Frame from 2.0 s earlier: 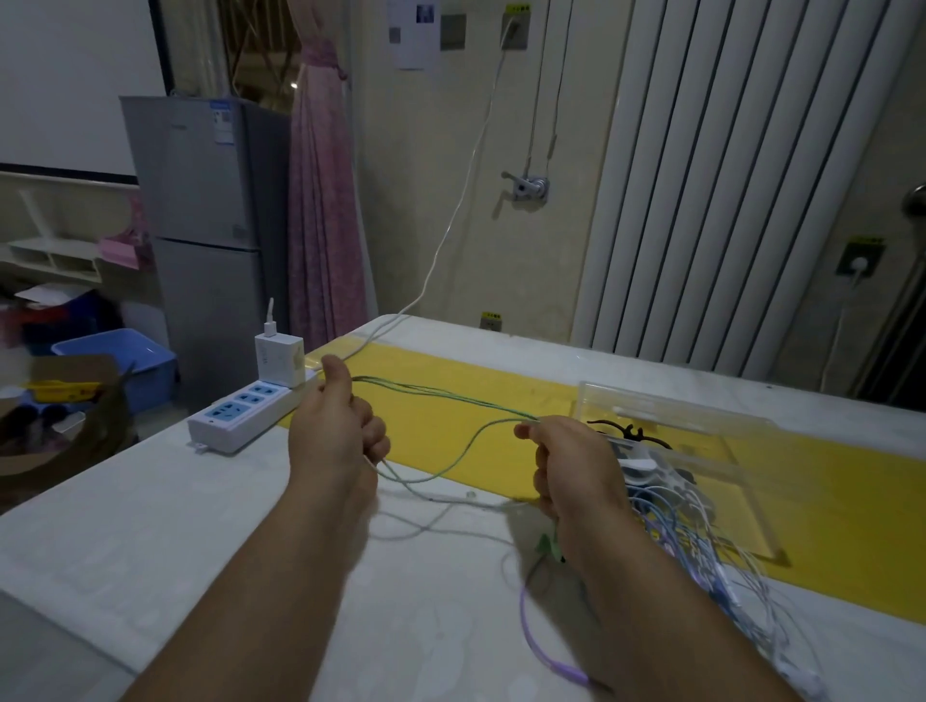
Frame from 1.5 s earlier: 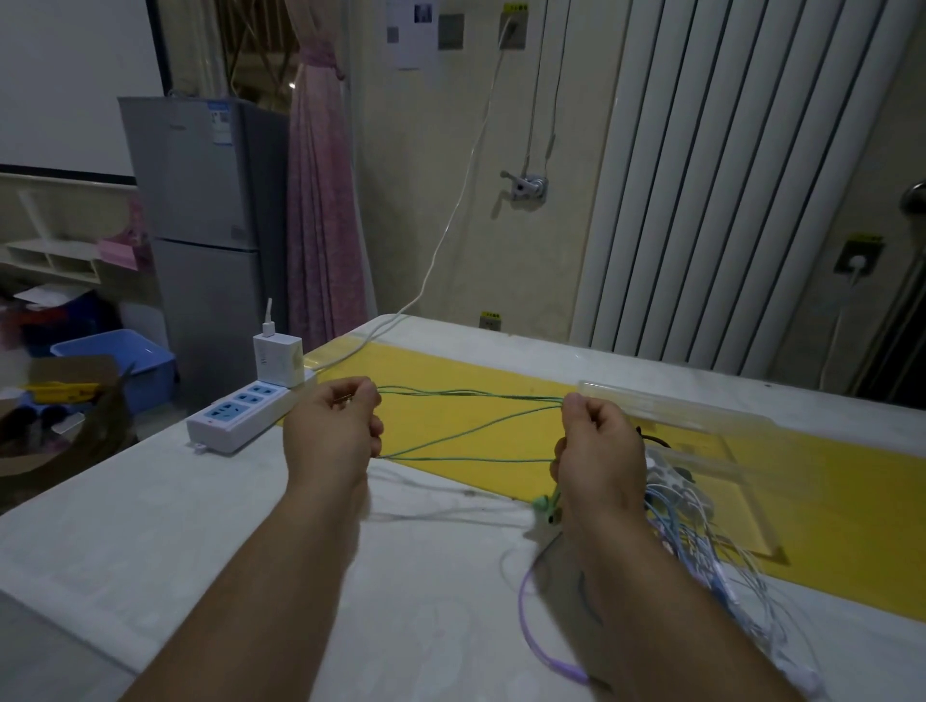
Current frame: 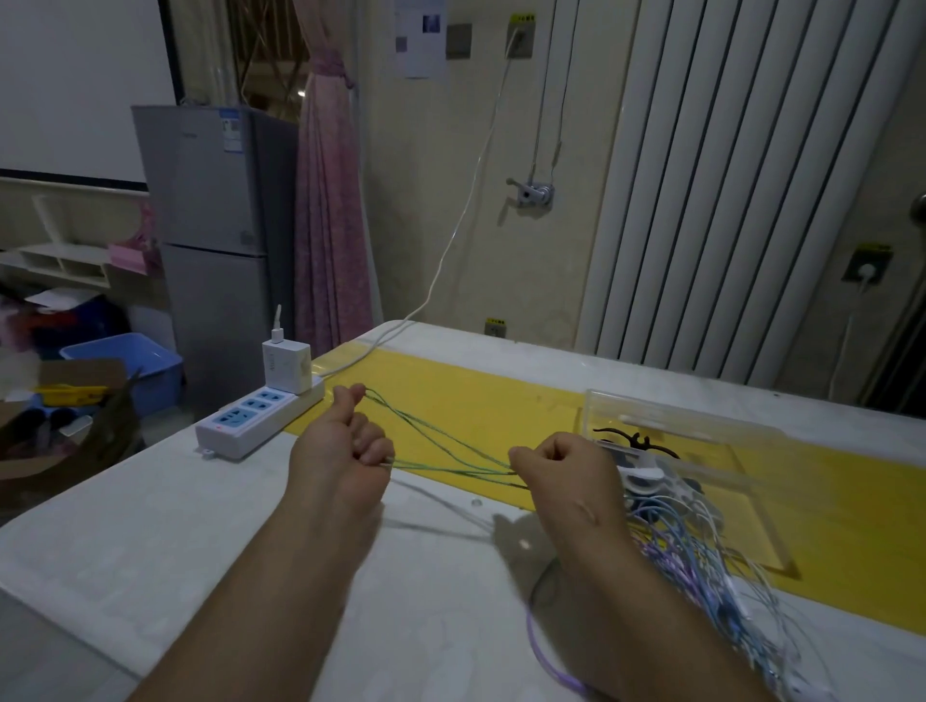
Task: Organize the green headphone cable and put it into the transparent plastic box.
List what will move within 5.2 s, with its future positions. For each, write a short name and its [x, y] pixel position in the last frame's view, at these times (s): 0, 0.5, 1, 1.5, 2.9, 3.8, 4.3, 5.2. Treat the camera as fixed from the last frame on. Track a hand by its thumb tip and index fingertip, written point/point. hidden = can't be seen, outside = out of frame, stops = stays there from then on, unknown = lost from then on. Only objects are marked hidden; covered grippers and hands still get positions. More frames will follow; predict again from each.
green earphone cable: [449, 452] [434, 460] [446, 477] [469, 484] [467, 497] [477, 511] [494, 473] [494, 476]
left hand: [352, 381]/[368, 387] [343, 378]/[359, 380] [337, 395]/[347, 409] [390, 387]/[406, 405] [421, 393]/[439, 412] [471, 426]/[472, 472] [479, 444]/[480, 440] [483, 444]/[486, 440]
right hand: [512, 448]/[545, 474] [493, 453]/[526, 494] [507, 446]/[522, 469] [520, 428]/[546, 479] [531, 426]/[516, 445] [485, 449]/[488, 465] [521, 422]/[512, 442] [522, 421]/[507, 440]

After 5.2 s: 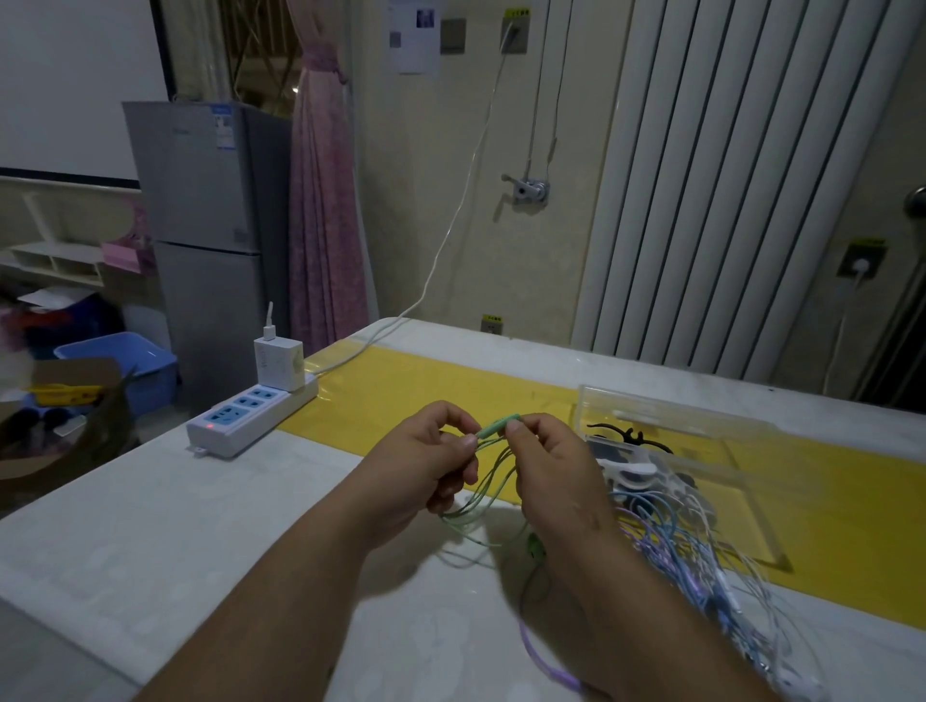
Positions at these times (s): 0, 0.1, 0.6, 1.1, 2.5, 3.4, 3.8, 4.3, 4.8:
green earphone cable: [486, 472] [489, 471] [490, 463] [497, 446] [497, 442] [486, 447] [466, 447] [458, 441] [473, 440]
left hand: [475, 440]/[478, 436] [479, 446]/[481, 439] [470, 439]/[476, 418] [463, 440]/[472, 413] [455, 433]/[470, 413] [442, 425]/[448, 415] [428, 418]/[437, 409] [426, 409]/[431, 399] [441, 416]/[442, 407]
right hand: [514, 416]/[499, 436] [520, 415]/[505, 435] [521, 436]/[504, 451] [542, 441]/[563, 451] [544, 426]/[546, 419] [531, 417]/[516, 451] [495, 439]/[490, 464] [469, 436]/[480, 489] [498, 450]/[473, 433]

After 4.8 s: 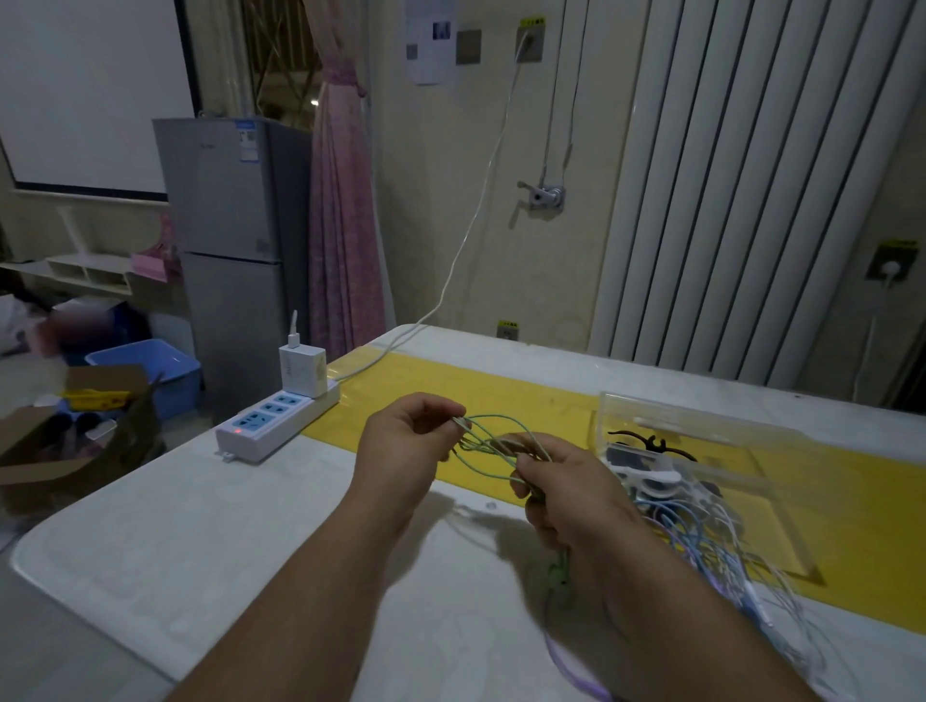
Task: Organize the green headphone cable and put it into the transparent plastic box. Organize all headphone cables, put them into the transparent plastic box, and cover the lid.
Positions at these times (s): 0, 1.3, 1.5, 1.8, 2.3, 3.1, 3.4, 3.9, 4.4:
green earphone cable: [495, 447] [502, 451] [489, 455] [478, 456] [512, 437] [538, 539] [567, 542] [570, 551] [583, 562]
left hand: [463, 423]/[464, 414] [462, 430]/[470, 422] [452, 435]/[474, 420] [447, 438]/[470, 419] [482, 420]/[527, 415] [543, 510]/[552, 499] [578, 524]/[537, 469] [538, 549]/[542, 554] [571, 550]/[571, 551]
right hand: [521, 457]/[495, 440] [538, 427]/[544, 475] [508, 442]/[517, 492] [488, 461]/[489, 500] [520, 436]/[512, 479] [563, 543]/[554, 532] [599, 567]/[587, 545] [620, 584]/[610, 577] [610, 545]/[609, 560]

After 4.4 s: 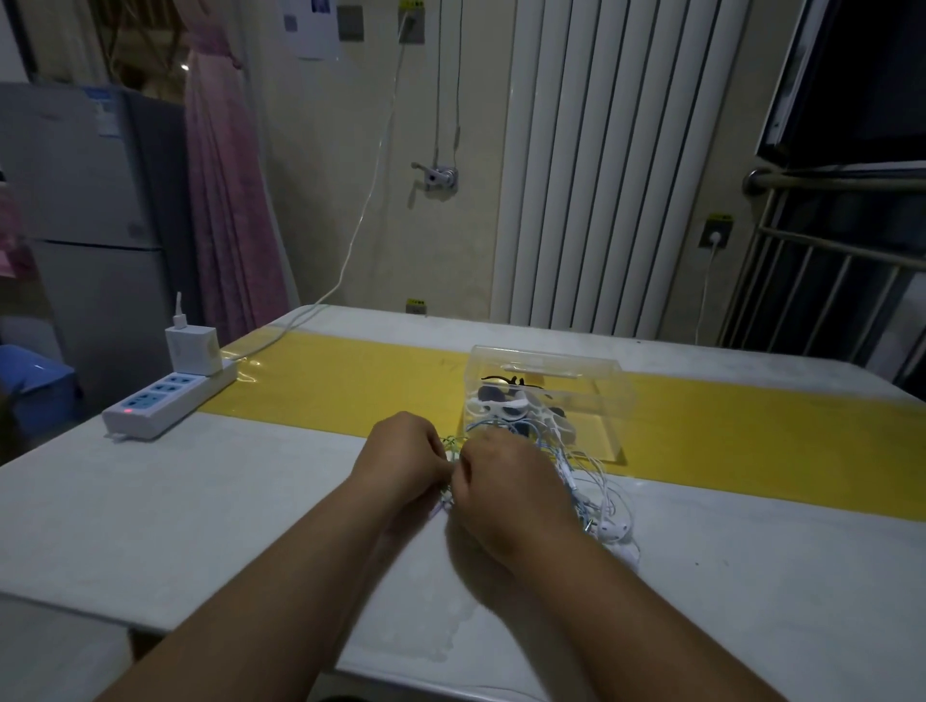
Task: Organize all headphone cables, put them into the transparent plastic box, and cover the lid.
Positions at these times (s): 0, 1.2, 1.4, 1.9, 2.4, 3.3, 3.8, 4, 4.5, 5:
green earphone cable: [450, 470] [520, 520] [512, 531] [515, 496] [538, 510] [555, 485] [549, 481] [548, 481] [547, 468] [557, 415]
bunch of blue, purple and white earphone cables: [557, 481] [550, 502] [530, 480] [514, 461] [521, 458] [534, 474] [532, 471] [536, 466] [532, 465] [541, 415]
left hand: [444, 467]/[444, 467] [514, 467]/[508, 473] [517, 482]/[513, 475] [478, 470]/[498, 466] [522, 485]/[537, 406] [506, 475]/[501, 456] [506, 481]/[501, 455] [503, 474]/[504, 452] [509, 459]/[496, 449] [521, 415]/[515, 402]
right hand: [462, 449]/[466, 463] [522, 487]/[535, 472] [490, 509]/[544, 466] [539, 479]/[547, 459] [528, 502]/[508, 475] [546, 486]/[558, 463] [550, 495]/[543, 464] [549, 485]/[537, 448] [547, 473]/[538, 455] [560, 423]/[548, 407]

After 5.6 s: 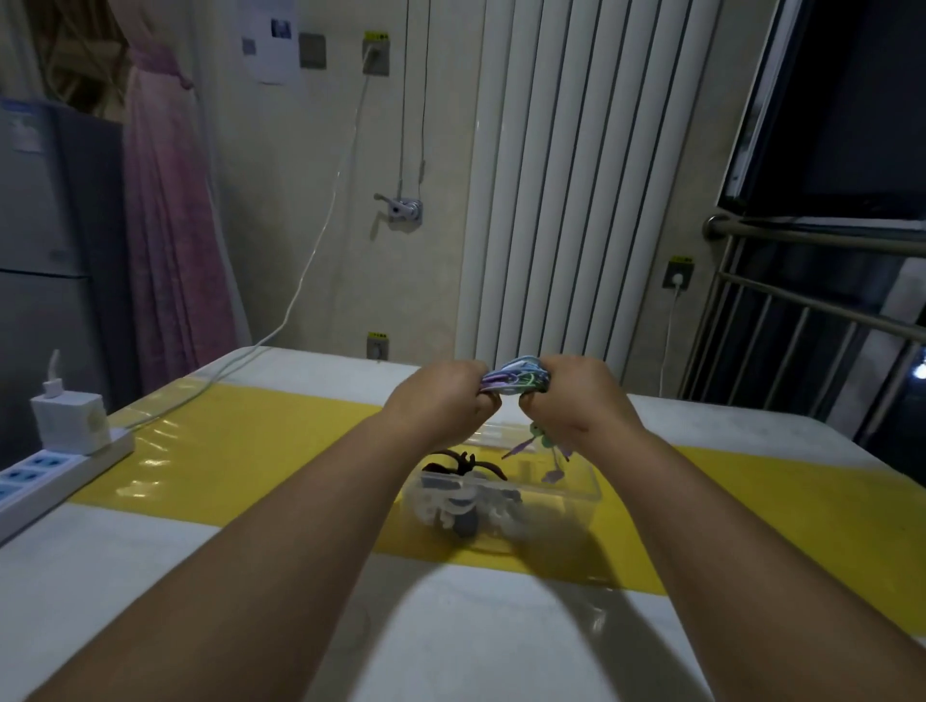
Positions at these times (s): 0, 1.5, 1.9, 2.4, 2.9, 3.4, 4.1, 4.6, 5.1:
bunch of blue, purple and white earphone cables: [514, 378] [499, 464] [503, 465] [505, 463] [503, 465] [497, 467] [501, 467] [504, 486] [504, 486]
left hand: [486, 384]/[479, 394] [480, 429]/[471, 440] [481, 460]/[471, 455] [475, 453]/[481, 454] [484, 455]/[475, 397] [481, 447]/[479, 433] [488, 429]/[476, 428] [447, 394]/[442, 381] [470, 409]/[439, 398]
right hand: [530, 388]/[523, 392] [519, 485]/[529, 482] [519, 471]/[501, 420] [516, 465]/[506, 448] [504, 465]/[499, 406] [504, 463]/[499, 455] [513, 446]/[508, 435] [553, 429]/[561, 413] [563, 436]/[560, 438]

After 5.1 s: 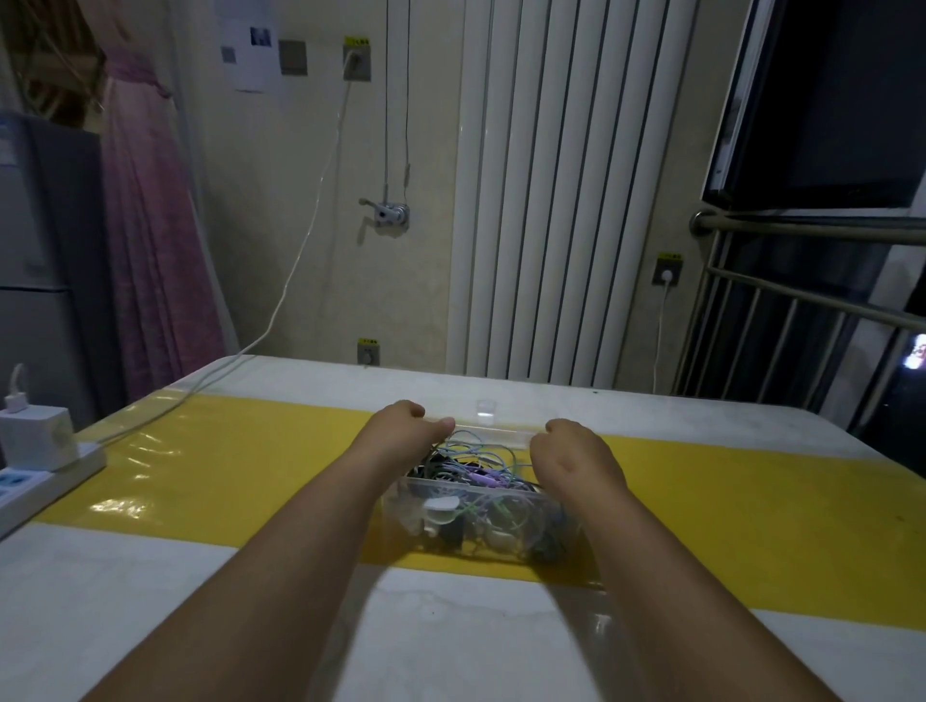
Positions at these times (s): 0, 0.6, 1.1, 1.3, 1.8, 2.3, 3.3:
transparent plastic box lid: [488, 427] [493, 378] [492, 412] [489, 427] [489, 445] stops
left hand: [453, 414]/[421, 404] [426, 419]/[407, 377] [378, 394]/[419, 414] [378, 403]/[420, 425] [399, 423]/[410, 416] [444, 454]/[426, 439] [396, 430]/[407, 413]
right hand: [549, 439]/[547, 441] [562, 444]/[585, 389] [597, 429]/[582, 459] [580, 445]/[563, 474] [576, 437]/[559, 461] [541, 453]/[559, 437] [577, 446]/[568, 429]

